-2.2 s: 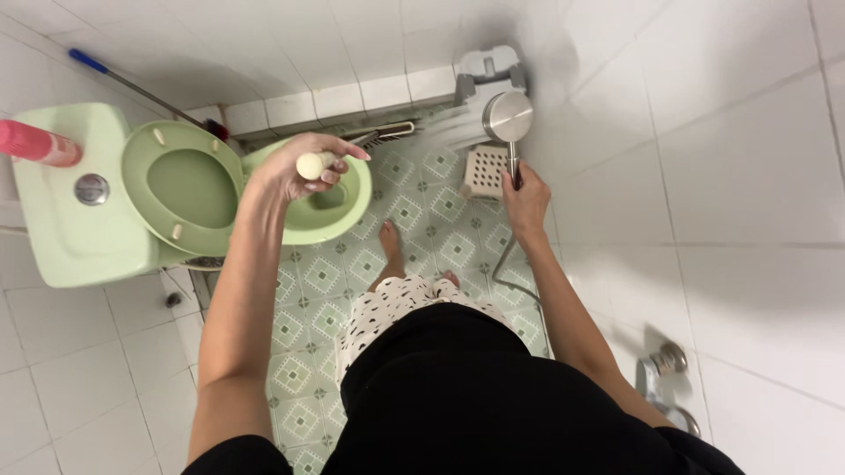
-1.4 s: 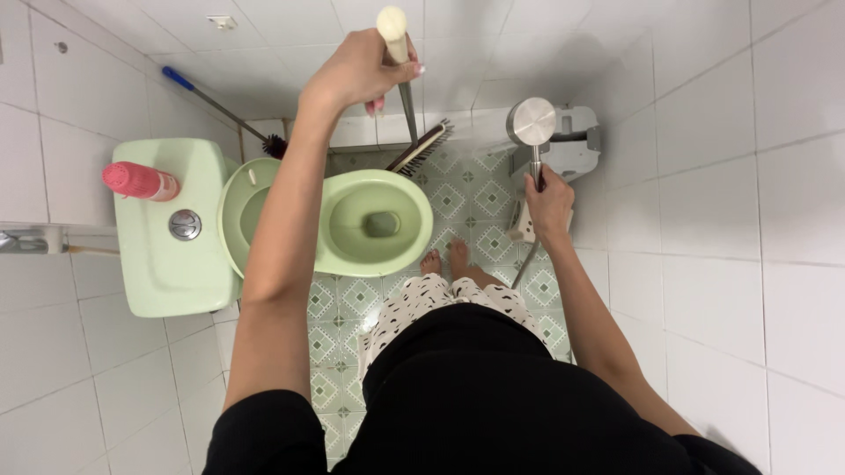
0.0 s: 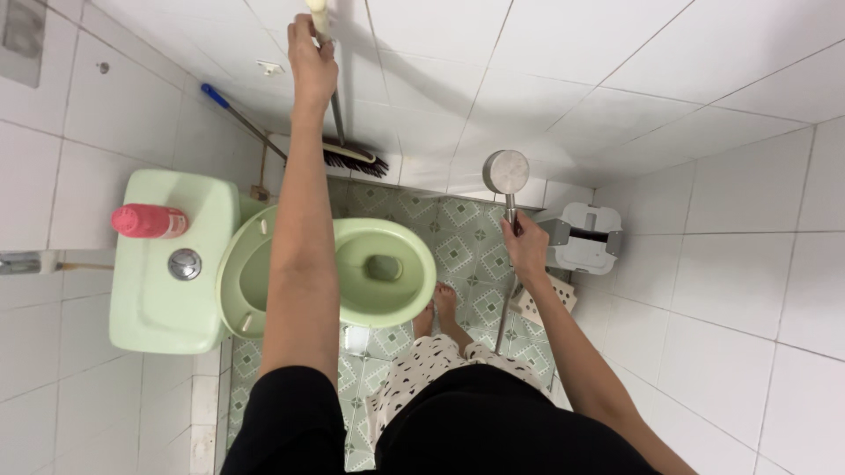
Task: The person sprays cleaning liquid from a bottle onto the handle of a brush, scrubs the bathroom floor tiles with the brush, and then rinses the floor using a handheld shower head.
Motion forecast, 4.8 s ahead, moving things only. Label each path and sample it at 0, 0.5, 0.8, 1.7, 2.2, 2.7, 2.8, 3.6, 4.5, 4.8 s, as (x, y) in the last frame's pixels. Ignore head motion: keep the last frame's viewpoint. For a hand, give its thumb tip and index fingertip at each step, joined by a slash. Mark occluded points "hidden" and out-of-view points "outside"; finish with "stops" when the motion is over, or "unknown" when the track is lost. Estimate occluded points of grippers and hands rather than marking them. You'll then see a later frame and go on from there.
chrome handheld shower head: (507, 179) (518, 179) (516, 180) (576, 187) (585, 186) (646, 183) (640, 179) (588, 259) (778, 464) outside
left hand: (325, 43)/(319, 22) (315, 36)/(278, 19) (323, 55)/(285, 46) (400, 291)/(402, 279) (419, 307)/(419, 292) (443, 320)/(445, 306) (446, 327)/(450, 313) (486, 367)/(484, 354) (592, 437)/(598, 428) outside/(596, 469)
right hand: (503, 221)/(511, 220) (512, 221)/(520, 215) (511, 222)/(518, 219) (563, 228)/(568, 231) (573, 229)/(574, 232) (629, 230)/(637, 229) (632, 228)/(638, 224) (602, 304)/(611, 298) outside outside

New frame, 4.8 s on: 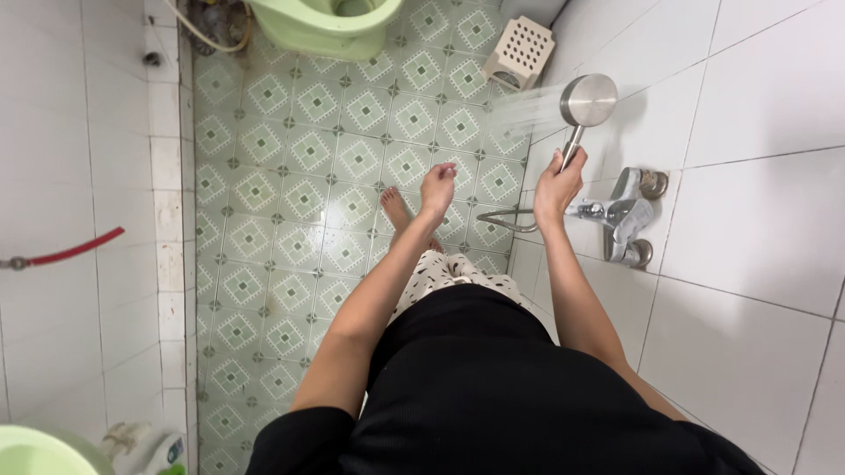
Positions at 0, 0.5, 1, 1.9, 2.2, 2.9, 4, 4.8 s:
chrome handheld shower head: (586, 110) (530, 123) (448, 139) (331, 203) (331, 221) (481, 262) (399, 378) (386, 401)
left hand: (448, 171)/(452, 167) (393, 201)/(396, 193) (348, 225)/(351, 216) (286, 269)/(289, 257) (285, 279)/(288, 265) (309, 290)/(311, 276) (327, 396)/(325, 380) (313, 412)/(315, 396)
right hand: (558, 153)/(571, 148) (514, 171)/(523, 164) (449, 187)/(457, 178) (345, 247)/(353, 236) (345, 263)/(355, 250) (487, 298)/(494, 290) (421, 391)/(419, 377) (407, 421)/(408, 405)

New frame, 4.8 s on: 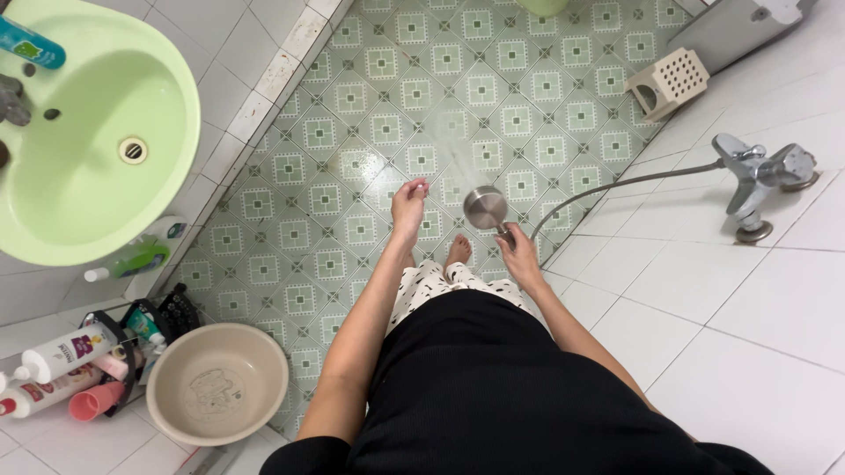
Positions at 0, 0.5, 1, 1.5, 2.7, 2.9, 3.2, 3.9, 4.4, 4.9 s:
chrome handheld shower head: (488, 211) (456, 215) (386, 241) (396, 205) (341, 217) (365, 203) (385, 190) (407, 178) (397, 215) (413, 257)
left hand: (418, 188)/(423, 180) (363, 203)/(368, 195) (320, 222)/(324, 212) (311, 231)/(315, 220) (281, 246)/(278, 235) (289, 237)/(287, 225) (300, 232)/(297, 218) (311, 227)/(309, 215) (314, 231)/(313, 218) (343, 250)/(344, 242)
right hand: (497, 237)/(503, 226) (460, 246)/(465, 237) (408, 260)/(406, 246) (409, 230)/(412, 218) (368, 234)/(362, 220) (388, 223)/(384, 209) (402, 212)/(403, 201) (418, 203)/(423, 193) (418, 238)/(416, 227) (437, 276)/(436, 263)

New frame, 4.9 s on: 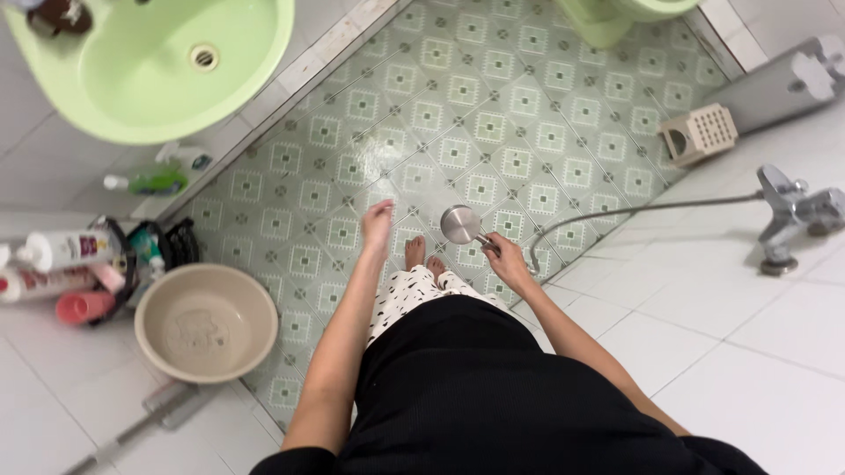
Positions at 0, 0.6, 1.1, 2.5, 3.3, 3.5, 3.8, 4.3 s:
chrome handheld shower head: (463, 227) (370, 250) (301, 287) (230, 324) (224, 333) (221, 321) (235, 295) (250, 281)
left hand: (391, 208)/(393, 201) (328, 251)/(330, 243) (276, 304)/(275, 296) (210, 342)/(211, 330) (203, 341)/(203, 329) (202, 338)/(202, 327) (211, 310)/(214, 300) (215, 279)/(221, 269)
right hand: (484, 250)/(484, 238) (395, 262)/(390, 250) (332, 286)/(324, 277) (260, 327)/(254, 317) (255, 326)/(246, 319) (254, 314)/(244, 307) (269, 291)/(260, 284) (282, 283)/(275, 274)

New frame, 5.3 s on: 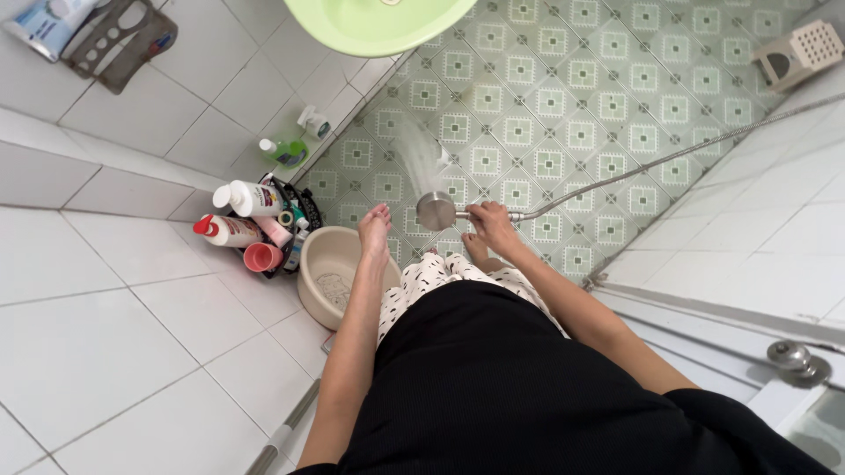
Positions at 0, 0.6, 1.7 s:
chrome handheld shower head: (441, 211) (492, 249) (520, 290)
left hand: (379, 213)/(384, 204) (420, 223)/(424, 216) (435, 240)/(439, 232)
right hand: (471, 220)/(467, 210) (522, 260)/(518, 250) (546, 309)/(544, 296)

